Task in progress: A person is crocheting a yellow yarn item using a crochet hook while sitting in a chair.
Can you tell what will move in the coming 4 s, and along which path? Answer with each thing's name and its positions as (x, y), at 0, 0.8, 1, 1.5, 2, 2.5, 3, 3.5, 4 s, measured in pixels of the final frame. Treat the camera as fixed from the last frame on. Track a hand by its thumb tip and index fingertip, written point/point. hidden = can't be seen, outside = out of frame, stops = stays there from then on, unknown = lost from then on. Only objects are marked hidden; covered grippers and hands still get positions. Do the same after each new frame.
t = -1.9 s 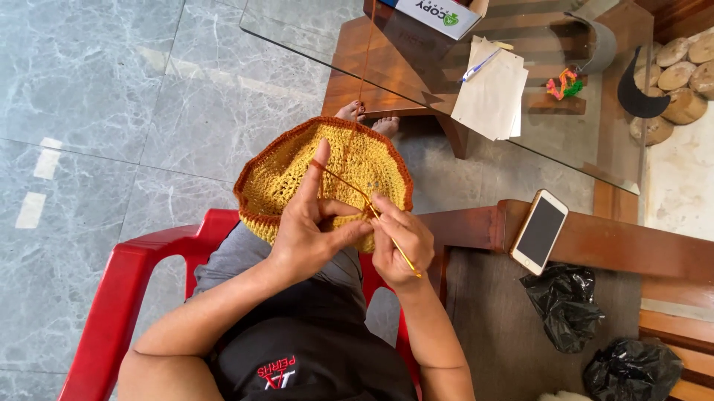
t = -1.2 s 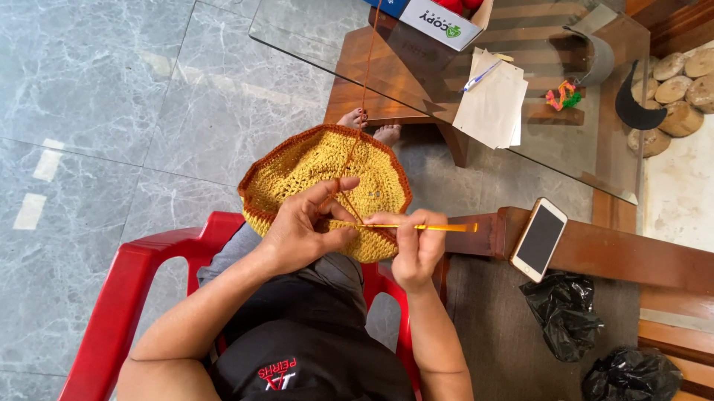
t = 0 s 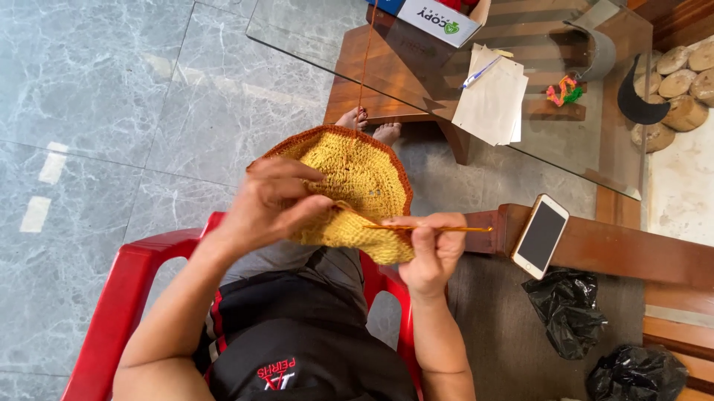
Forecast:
yellow crocheted piece with brown trim: (338, 192) (333, 184) (327, 182) (327, 180) (328, 179) (339, 192) (338, 191) (328, 182) (328, 180)
gold crochet hook: (428, 228) (428, 235) (414, 257) (427, 251) (411, 245) (431, 224) (434, 224) (427, 229) (424, 228)
left hand: (331, 198)/(309, 216) (327, 237)/(353, 212) (376, 237)/(367, 167) (360, 240)/(370, 188) (368, 239)/(369, 184) (333, 186)/(326, 202) (347, 214)/(343, 217) (362, 269)/(377, 195) (367, 232)/(358, 165)
right hand: (423, 225)/(423, 225) (415, 234)/(417, 233) (390, 239)/(384, 241) (418, 243)/(413, 243) (400, 236)/(403, 235) (428, 221)/(425, 223) (433, 222)/(429, 224) (429, 228)/(427, 228) (421, 228)/(419, 226)

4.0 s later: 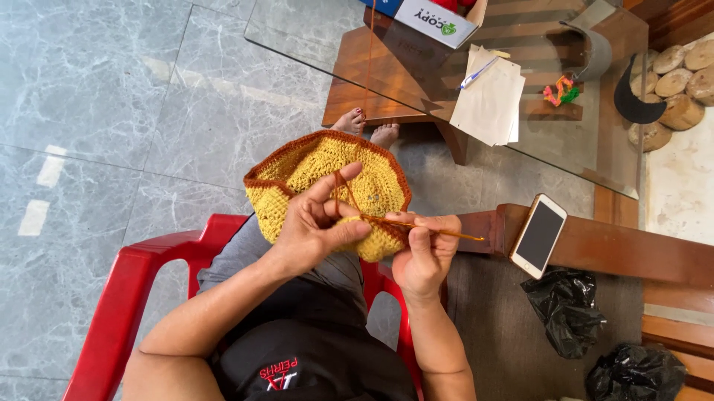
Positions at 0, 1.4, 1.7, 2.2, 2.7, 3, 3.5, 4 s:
yellow crocheted piece with brown trim: (328, 182) (323, 185) (322, 185) (322, 187) (333, 191) (331, 199) (328, 192) (326, 192)
gold crochet hook: (424, 228) (420, 257) (412, 266) (421, 236) (419, 222) (415, 224) (406, 245) (422, 220)
left hand: (367, 233)/(357, 166) (349, 239)/(370, 197) (351, 240)/(365, 198) (361, 244)/(368, 210) (346, 231)/(355, 224) (340, 232)/(355, 169) (371, 246)/(352, 162) (357, 241)/(356, 175)
right hand: (420, 228)/(419, 227) (411, 253)/(408, 250) (398, 261)/(401, 257) (422, 236)/(415, 235) (417, 220)/(415, 220) (412, 220)/(412, 220) (394, 238)/(388, 236) (426, 218)/(424, 218)

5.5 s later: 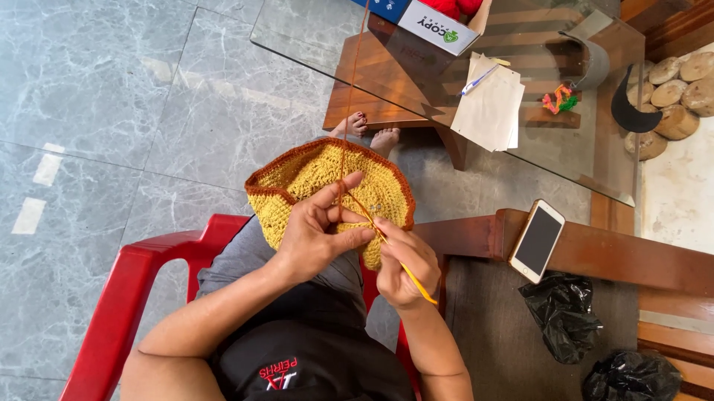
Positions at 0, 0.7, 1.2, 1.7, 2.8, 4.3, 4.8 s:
yellow crocheted piece with brown trim: (330, 189) (330, 186) (342, 203) (337, 203) (326, 202) (328, 192) (329, 190)
gold crochet hook: (403, 263) (433, 242) (436, 223) (425, 230) (404, 245) (423, 250) (416, 264)
left hand: (373, 238)/(362, 175) (358, 231)/(360, 190) (344, 210)/(340, 209) (327, 236)/(353, 155) (349, 255)/(359, 161) (356, 236)/(362, 195) (359, 241)/(365, 197)
right hand: (383, 242)/(383, 242) (433, 243)/(431, 240) (433, 227)/(430, 227) (420, 231)/(420, 228) (422, 251)/(421, 249) (413, 244)/(411, 247) (405, 255)/(394, 255)

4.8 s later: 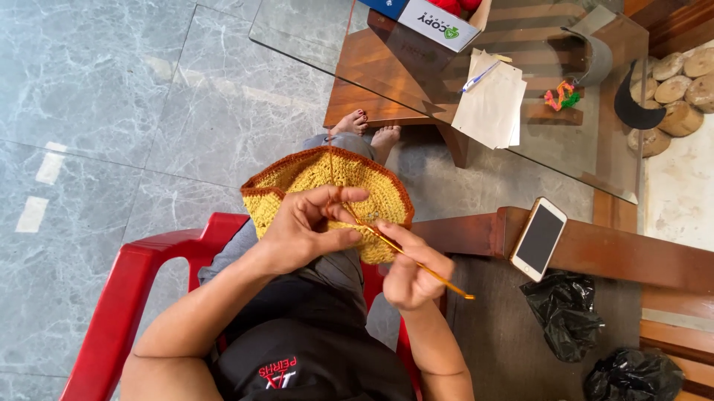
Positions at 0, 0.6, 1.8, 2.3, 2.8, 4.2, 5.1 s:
yellow crocheted piece with brown trim: (329, 187) (331, 193) (329, 192) (329, 190) (345, 214) (325, 202) (328, 195)
gold crochet hook: (416, 261) (420, 222) (425, 250) (408, 233) (425, 239) (433, 256) (416, 266)
left hand: (359, 238)/(365, 193) (366, 243)/(371, 227) (358, 239)/(362, 178) (379, 249)/(386, 195) (337, 189)/(331, 169) (345, 248)/(367, 186) (374, 240)/(375, 191)
right hand: (405, 252)/(395, 252) (418, 221)/(415, 222) (415, 240)/(410, 243) (410, 232)/(408, 227) (420, 240)/(417, 239) (438, 259)/(431, 255) (401, 244)/(406, 245)

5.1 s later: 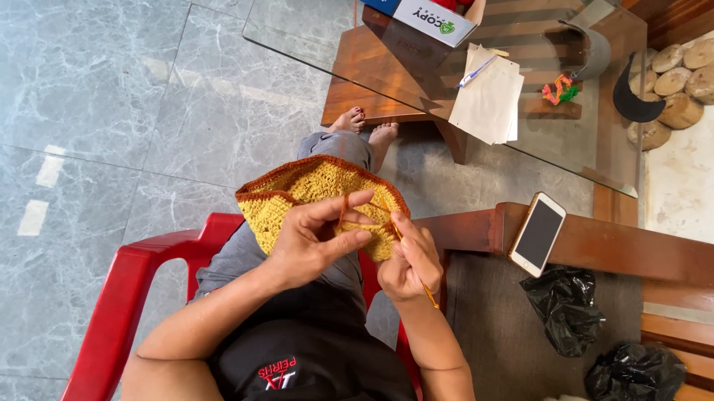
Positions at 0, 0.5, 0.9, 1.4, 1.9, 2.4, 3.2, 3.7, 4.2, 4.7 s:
gold crochet hook: (413, 265) (405, 229) (425, 238) (380, 243) (420, 236) (398, 253) (401, 242) (420, 248) (400, 242) (420, 248)
left hand: (370, 239)/(371, 190) (358, 237)/(364, 209) (355, 231)/(360, 210) (353, 224)/(353, 190) (365, 242)/(357, 166) (373, 233)/(345, 159) (371, 238)/(339, 153) (356, 237)/(348, 165) (370, 239)/(356, 166) (349, 238)/(361, 176)
right hand: (398, 244)/(402, 244) (421, 226)/(414, 226) (429, 235)/(424, 244) (371, 245)/(373, 243) (416, 236)/(411, 229) (379, 234)/(382, 235) (384, 235)/(390, 234) (412, 241)/(410, 239) (386, 237)/(388, 234) (418, 249)/(410, 245)

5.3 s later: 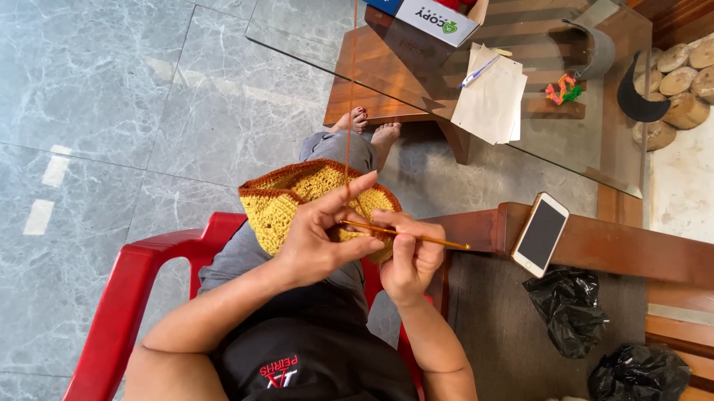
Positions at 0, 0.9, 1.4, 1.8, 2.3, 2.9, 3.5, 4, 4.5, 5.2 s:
yellow crocheted piece with brown trim: (321, 198) (342, 221) (324, 208) (323, 206) (323, 207) (322, 209) (340, 219) (323, 211) stops
gold crochet hook: (406, 234) (427, 223) (421, 254) (411, 235) (426, 233) (425, 257) (428, 226) (423, 237) (400, 266) (422, 250)
left hand: (381, 250)/(375, 177) (336, 228)/(311, 229) (373, 247)/(344, 155) (369, 239)/(360, 169) (356, 235)/(362, 179) (351, 234)/(357, 197) (348, 213)/(348, 201) (358, 268)/(367, 160) (376, 242)/(340, 179) (363, 241)/(364, 176)
right hand: (414, 235)/(409, 230) (422, 224)/(417, 225) (406, 239)/(388, 224) (405, 229)/(407, 227) (429, 229)/(422, 237) (419, 256)/(421, 252) (427, 226)/(427, 225) (418, 234)/(421, 232) (388, 247)/(393, 245) (418, 249)/(418, 244)

